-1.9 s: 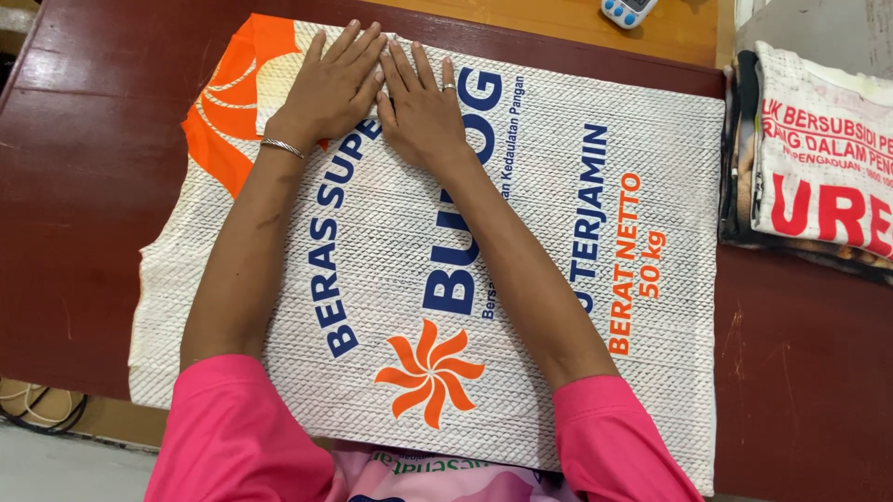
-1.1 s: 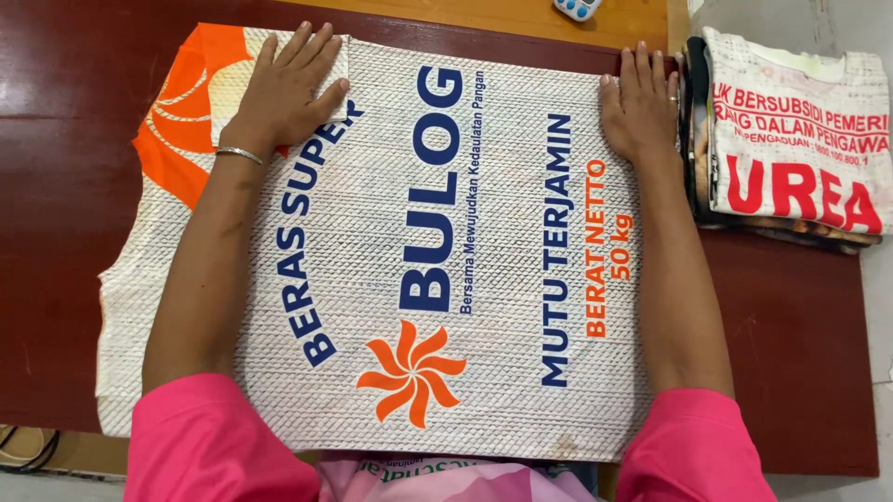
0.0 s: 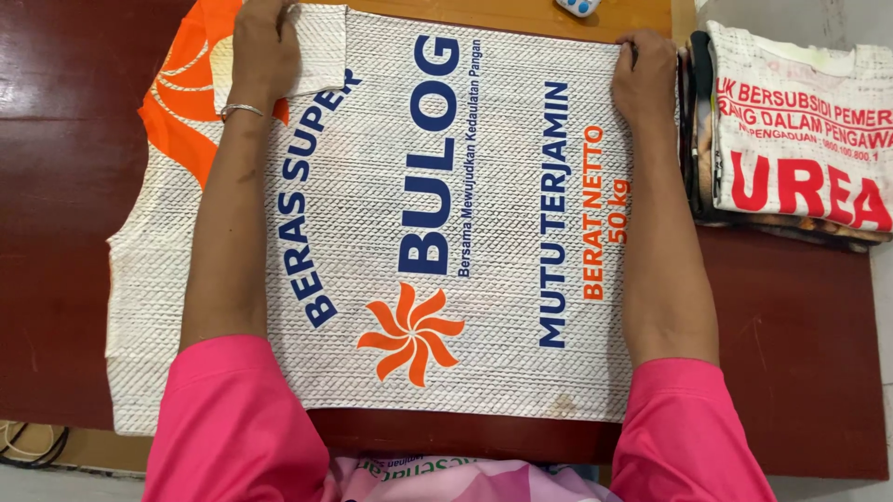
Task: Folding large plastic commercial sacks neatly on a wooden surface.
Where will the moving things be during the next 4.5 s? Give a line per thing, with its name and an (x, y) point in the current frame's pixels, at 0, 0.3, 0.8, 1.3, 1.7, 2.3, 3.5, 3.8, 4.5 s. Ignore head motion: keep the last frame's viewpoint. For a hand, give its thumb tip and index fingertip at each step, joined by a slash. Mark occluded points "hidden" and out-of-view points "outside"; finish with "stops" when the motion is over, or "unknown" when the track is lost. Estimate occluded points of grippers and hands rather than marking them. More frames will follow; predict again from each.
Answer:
white BULOG rice-sack print shirt: (412, 212) (410, 212) (411, 213) (415, 226) (406, 258) (411, 257) (410, 258) (410, 258) (411, 265)
left hand: (285, 14)/(292, 1) (292, 16)/outside (296, 25)/(291, 21) unknown
right hand: (628, 48)/(622, 39) (628, 46)/(625, 42) (633, 45)/(631, 41) (692, 62)/(688, 59) (651, 199)/(651, 181) (662, 203)/(661, 197) (668, 207)/(675, 211) (663, 210)/(671, 213) (449, 187)/(455, 137)

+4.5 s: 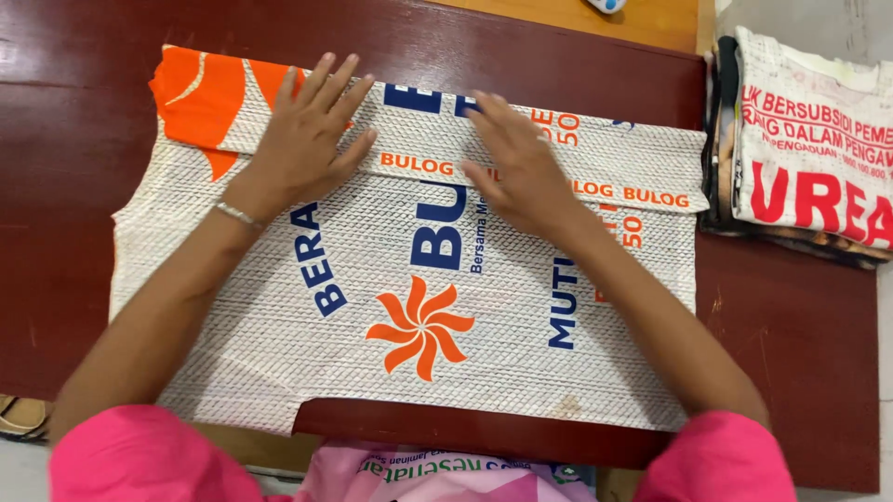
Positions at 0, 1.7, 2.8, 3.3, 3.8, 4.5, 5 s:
white BULOG rice-sack print shirt: (421, 245) (425, 175) (420, 199) (435, 190) (426, 175) stops
right hand: (464, 166)/(473, 114) (645, 104)/(689, 58) (270, 441)/(251, 355) (262, 298)/(279, 319) (259, 282)/(254, 285) (259, 285)/(264, 293) (260, 281)/(265, 292)

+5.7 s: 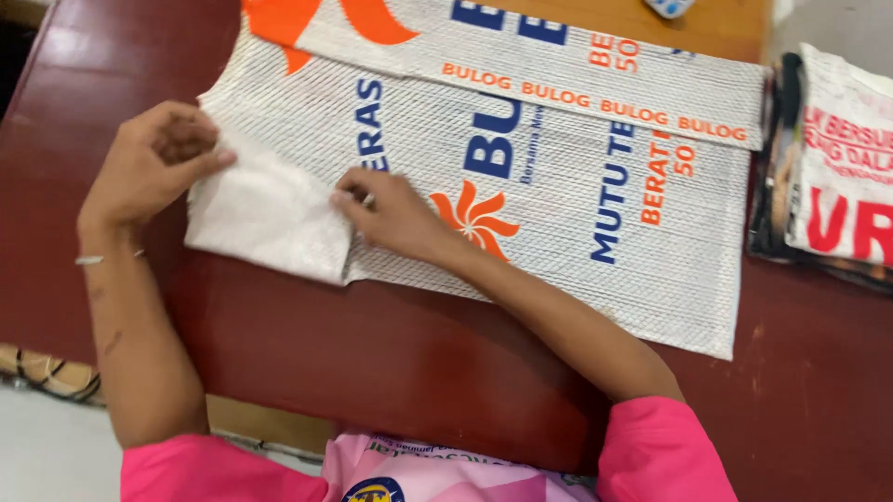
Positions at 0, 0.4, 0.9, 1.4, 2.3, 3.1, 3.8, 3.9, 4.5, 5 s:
left hand: (229, 161)/(218, 135) (246, 153)/(250, 124) (257, 138)/(263, 112) (322, 171)/(337, 127) (319, 165)/(319, 121) (228, 180)/(195, 174) (277, 134)/(254, 124) (275, 128)/(259, 126) (258, 137)/(256, 128) (224, 197)/(202, 162)
right hand: (334, 204)/(335, 203) (355, 180)/(352, 163) (361, 177)/(355, 173) (335, 222)/(329, 167) (335, 226)/(343, 168) (361, 182)/(371, 167) (360, 181)/(368, 172) (359, 179)/(366, 170) (362, 173)/(360, 163) (365, 174)/(359, 168)

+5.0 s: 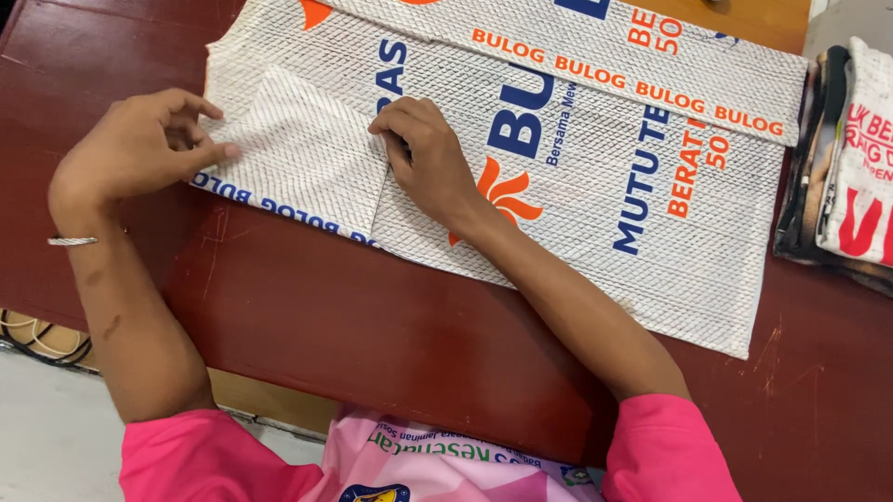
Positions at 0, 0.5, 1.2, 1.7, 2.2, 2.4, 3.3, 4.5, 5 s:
left hand: (233, 152)/(210, 113) (284, 93)/(268, 66) (263, 100)/(238, 86) (200, 159)/(198, 124) (338, 132)/(340, 81) (344, 153)/(334, 88) (276, 240)/(294, 216) (282, 211)/(292, 191) (273, 212)/(284, 197)
right hand: (382, 137)/(376, 130) (365, 162)/(362, 135) (362, 165)/(358, 140) (331, 251)/(299, 202) (343, 246)/(315, 199) (433, 274)/(417, 218) (699, 341)/(709, 315) (610, 314)/(609, 295) (673, 317)/(664, 293)

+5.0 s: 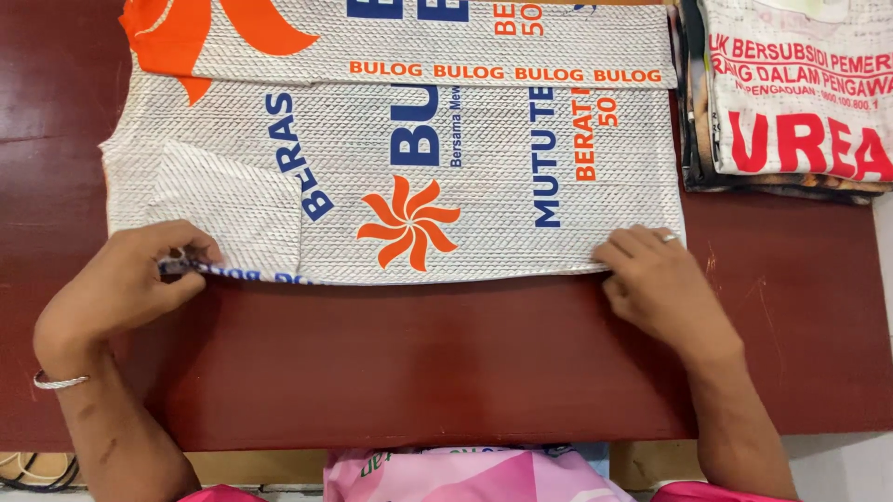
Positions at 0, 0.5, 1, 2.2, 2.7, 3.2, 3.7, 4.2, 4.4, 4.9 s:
white BULOG rice-sack print shirt: (399, 139) (398, 144) (397, 144) (405, 186) (409, 164) (408, 159) (406, 157) (405, 160) (403, 159) (402, 191)
left hand: (200, 273)/(208, 256) (202, 276)/(202, 265) (178, 271)/(189, 256) (172, 299)/(176, 284) (162, 175)/(145, 170) (162, 161)/(151, 160) (147, 166)/(146, 159) (255, 243)/(245, 206) (256, 263)/(270, 231) (234, 244)/(246, 217)
right hand: (613, 280)/(599, 259) (672, 280)/(660, 255) (689, 275)/(670, 255) (709, 307)/(699, 303) (698, 204)/(701, 195) (710, 193)/(711, 186) (708, 197)/(709, 186) (660, 240)/(666, 226) (653, 283)/(651, 262) (673, 256)/(674, 236)

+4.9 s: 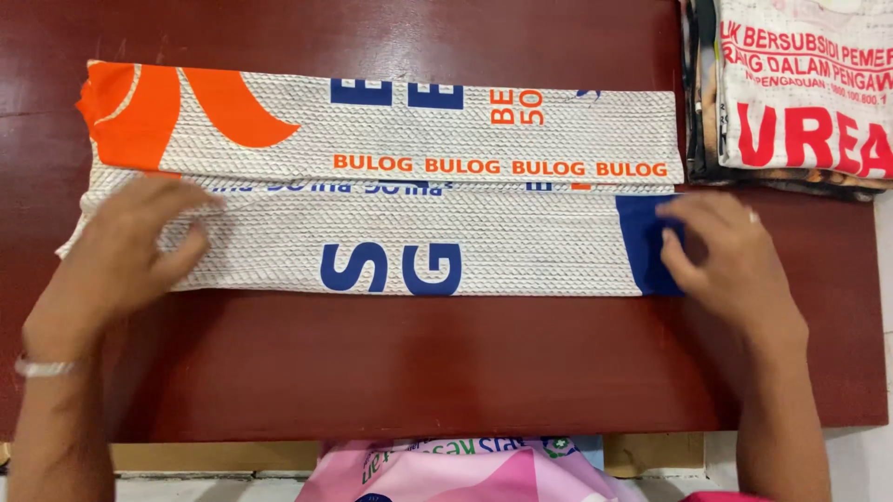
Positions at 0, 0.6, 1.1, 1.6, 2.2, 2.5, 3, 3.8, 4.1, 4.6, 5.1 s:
left hand: (208, 251)/(219, 221) (194, 202)/(185, 196) (182, 194)/(180, 193) (155, 200)/(147, 208) (148, 199)/(141, 204) (170, 189)/(156, 190) (353, 289)/(358, 212) (216, 213)/(205, 181) (210, 195)/(204, 183) (244, 187)/(236, 171) (179, 216)/(172, 202)
right hand: (664, 241)/(665, 221) (664, 202)/(669, 193) (672, 192)/(679, 192) (672, 188)/(679, 187) (676, 184)/(679, 184) (670, 186)/(674, 179) (565, 260)/(579, 189) (652, 219)/(657, 180) (651, 189)/(653, 186) (631, 184)/(640, 181) (665, 208)/(667, 191)

